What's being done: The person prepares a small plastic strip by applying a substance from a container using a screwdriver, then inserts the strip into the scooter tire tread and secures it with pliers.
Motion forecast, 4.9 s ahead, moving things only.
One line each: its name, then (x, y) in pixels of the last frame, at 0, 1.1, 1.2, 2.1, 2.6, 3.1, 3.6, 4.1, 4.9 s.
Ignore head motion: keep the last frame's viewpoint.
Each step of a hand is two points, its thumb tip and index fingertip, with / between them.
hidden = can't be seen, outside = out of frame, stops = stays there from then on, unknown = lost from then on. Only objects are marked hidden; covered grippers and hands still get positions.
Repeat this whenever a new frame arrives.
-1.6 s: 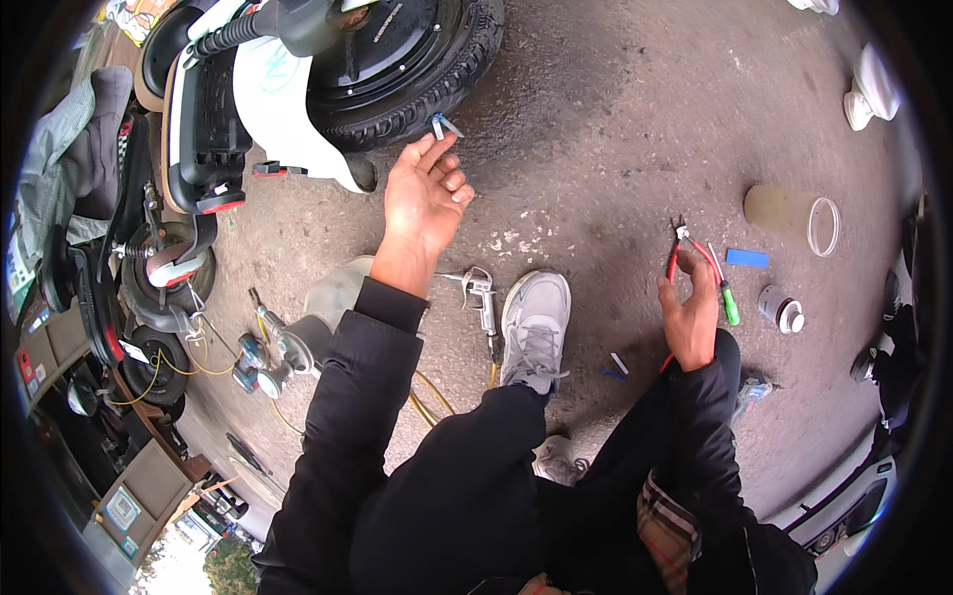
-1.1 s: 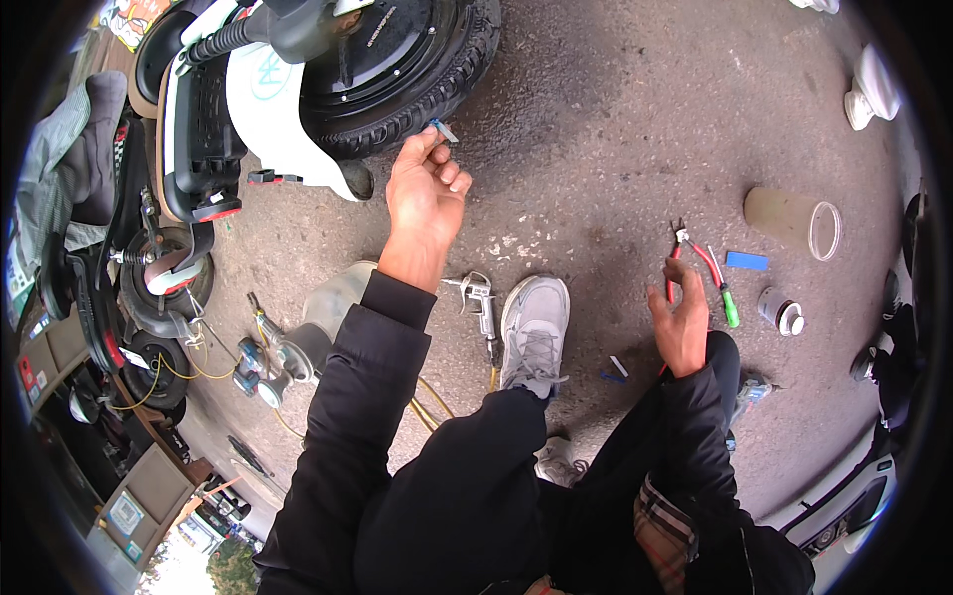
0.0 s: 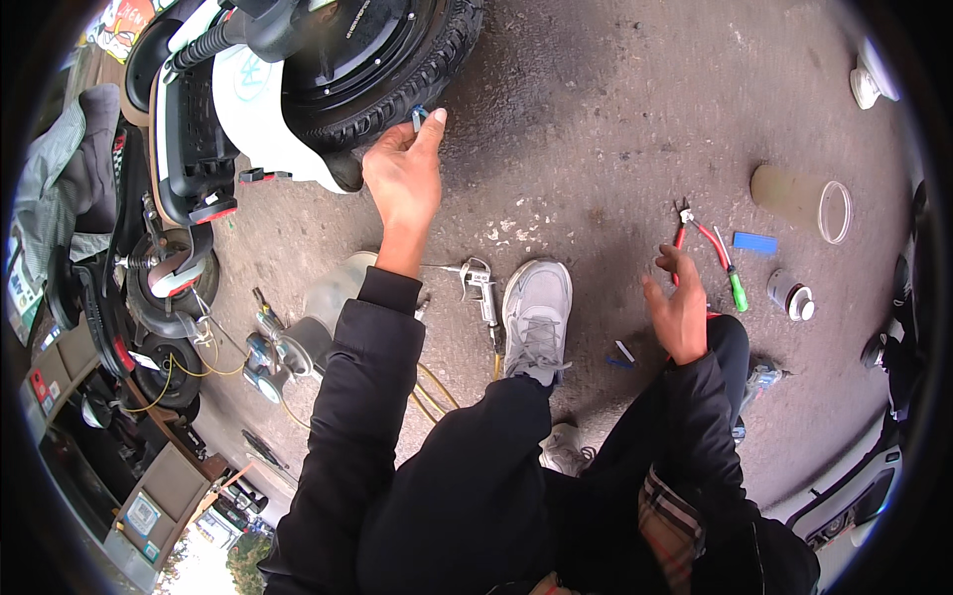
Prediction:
small blue tire plug strip: (420, 118) (414, 118) (414, 116) (413, 113) (419, 112) (423, 112) (449, 94) stops
left hand: (436, 117)/(432, 140) (426, 137)/(430, 137) (426, 136)/(430, 136) (418, 126)/(431, 135) (416, 124)/(437, 130) (415, 125)/(434, 126) (433, 142)/(450, 148) (380, 122)/(406, 124) (446, 166)/(424, 192)
right hand: (650, 282)/(667, 249) (443, 131)/(439, 119) (450, 137)/(445, 127) (461, 153)/(448, 136) (521, 211)/(514, 187) (539, 226)/(532, 204) (595, 262)/(592, 243) (626, 269)/(625, 252) (681, 256)/(702, 245)

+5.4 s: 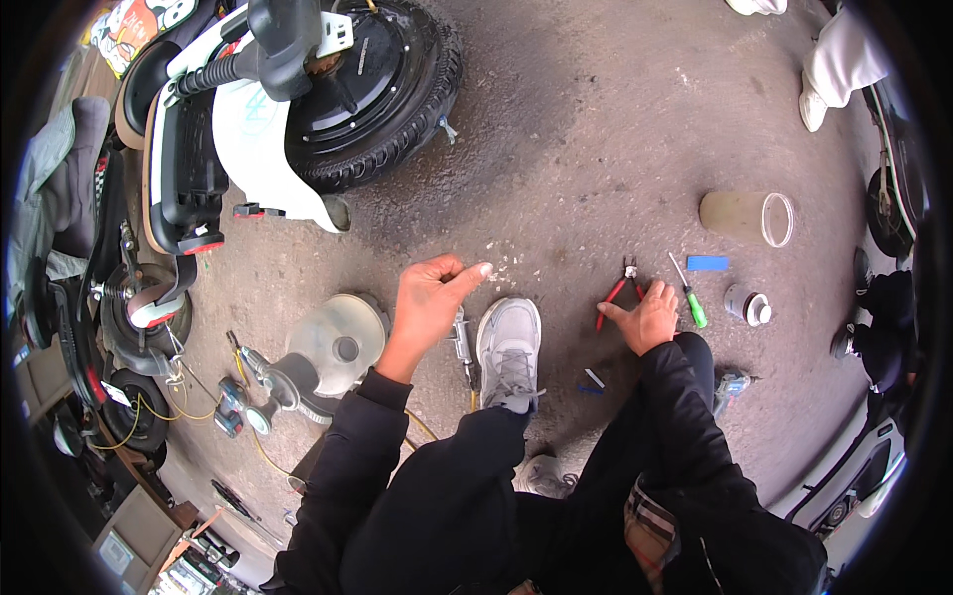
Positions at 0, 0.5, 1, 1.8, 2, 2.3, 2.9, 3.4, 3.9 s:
red-handled cutting pliers: (625, 284) (632, 280) (638, 288) (636, 288) (640, 290) (640, 289) (621, 278) (555, 244) (544, 268)
left hand: (485, 268)/(451, 296) (464, 327)/(449, 340) (466, 347)/(445, 343) (453, 333)/(448, 329) (429, 276)/(418, 255) (414, 206)/(390, 162) (455, 202)/(440, 152) (429, 215)/(427, 161) (440, 221)/(431, 178)
right hand: (607, 310)/(652, 289) (623, 310)/(651, 280) (635, 305)/(633, 295) (625, 310)/(626, 297) (625, 311)/(628, 298) (624, 314)/(626, 293) (605, 305)/(604, 281) (540, 291)/(532, 255) (531, 316)/(521, 274)

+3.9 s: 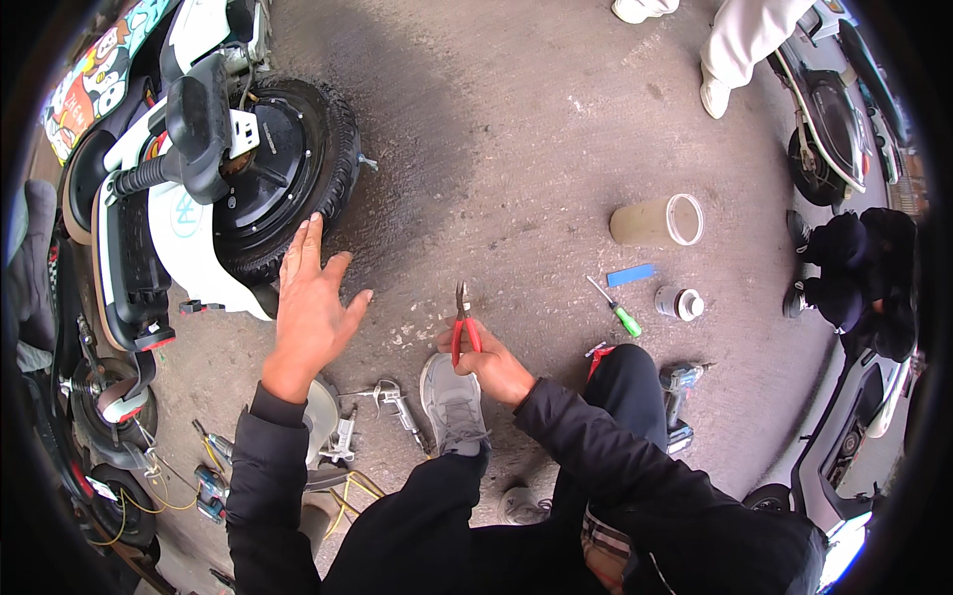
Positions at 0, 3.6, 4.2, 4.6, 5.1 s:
red-handled cutting pliers: (465, 320) (597, 290) (644, 262) (659, 263) (626, 274)
left hand: (359, 296)/(345, 257) (575, 241)/(545, 185) (574, 230)/(543, 176) (597, 256)/(570, 193) (596, 270)/(580, 211)
right hand: (461, 365)/(447, 328) (577, 319)/(572, 301) (623, 290)/(617, 269) (635, 297)/(632, 268) (605, 304)/(600, 282)

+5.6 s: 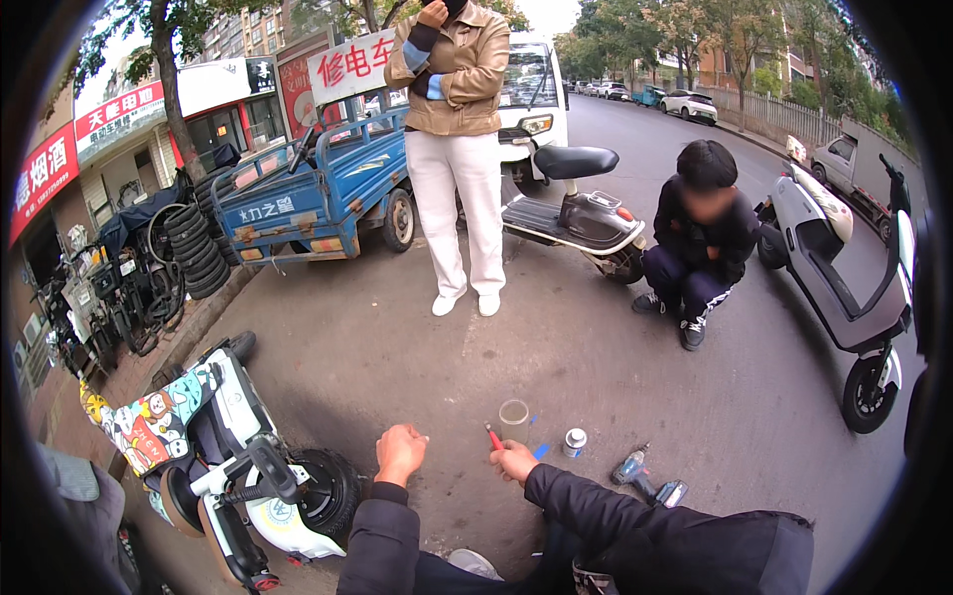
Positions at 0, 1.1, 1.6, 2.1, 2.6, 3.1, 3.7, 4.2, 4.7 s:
red-handled cutting pliers: (494, 439) (487, 447) (489, 468) (499, 499) (501, 526) stops
left hand: (426, 439)/(416, 442) (409, 443)/(398, 443) (431, 450)/(415, 449) (418, 520)/(405, 514) (370, 513)/(357, 501) (370, 517)/(362, 508) stops
right hand: (488, 458)/(490, 452) (480, 471)/(481, 458) (484, 487)/(484, 483) (497, 516)/(494, 512) (506, 545)/(495, 535) stops

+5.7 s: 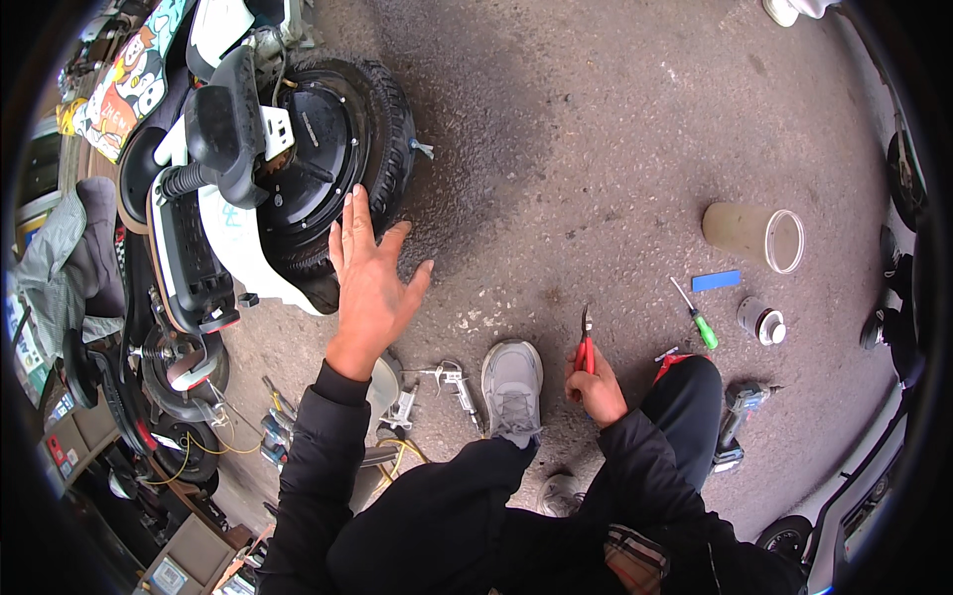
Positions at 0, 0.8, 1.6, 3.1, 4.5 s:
small blue tire plug strip: (423, 149) (423, 149) (423, 149) (389, 229) (367, 259)
left hand: (424, 267)/(406, 226) (416, 260)/(400, 227) (414, 263)/(399, 238) (388, 230)/(402, 225) (380, 263)/(396, 257)

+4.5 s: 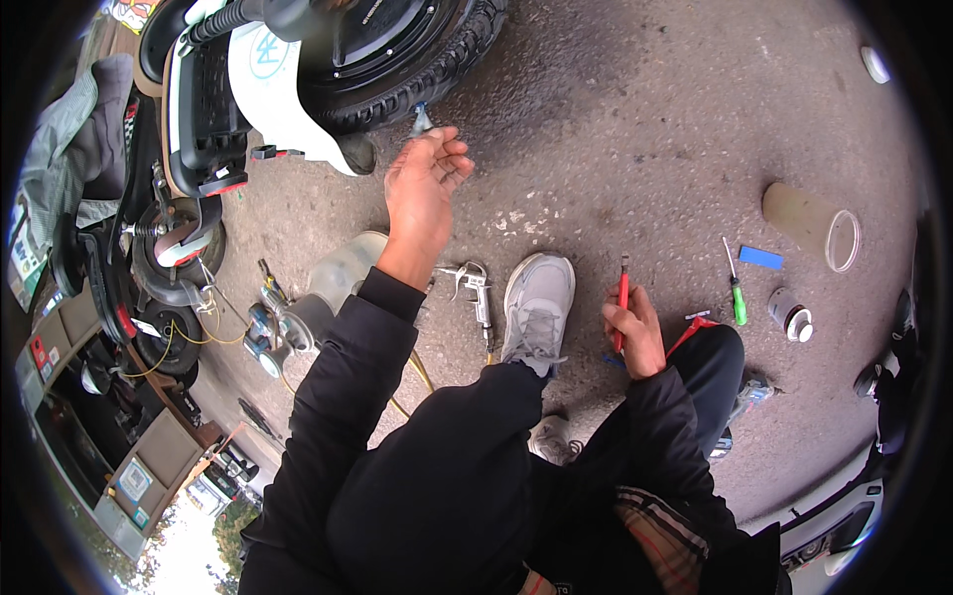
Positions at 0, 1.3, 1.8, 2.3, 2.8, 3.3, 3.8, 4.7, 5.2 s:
red-handled cutting pliers: (624, 289) (515, 127) (483, 113) (470, 113) (473, 117) (472, 118) (468, 119) stops
right hand: (609, 306)/(612, 295) (550, 161)/(533, 153) (534, 122)/(495, 104) (497, 131)/(494, 126) (502, 132)/(494, 128) (492, 136)/(493, 136) (495, 137)/(488, 131) (463, 139)/(495, 145) (455, 139)/(506, 140)

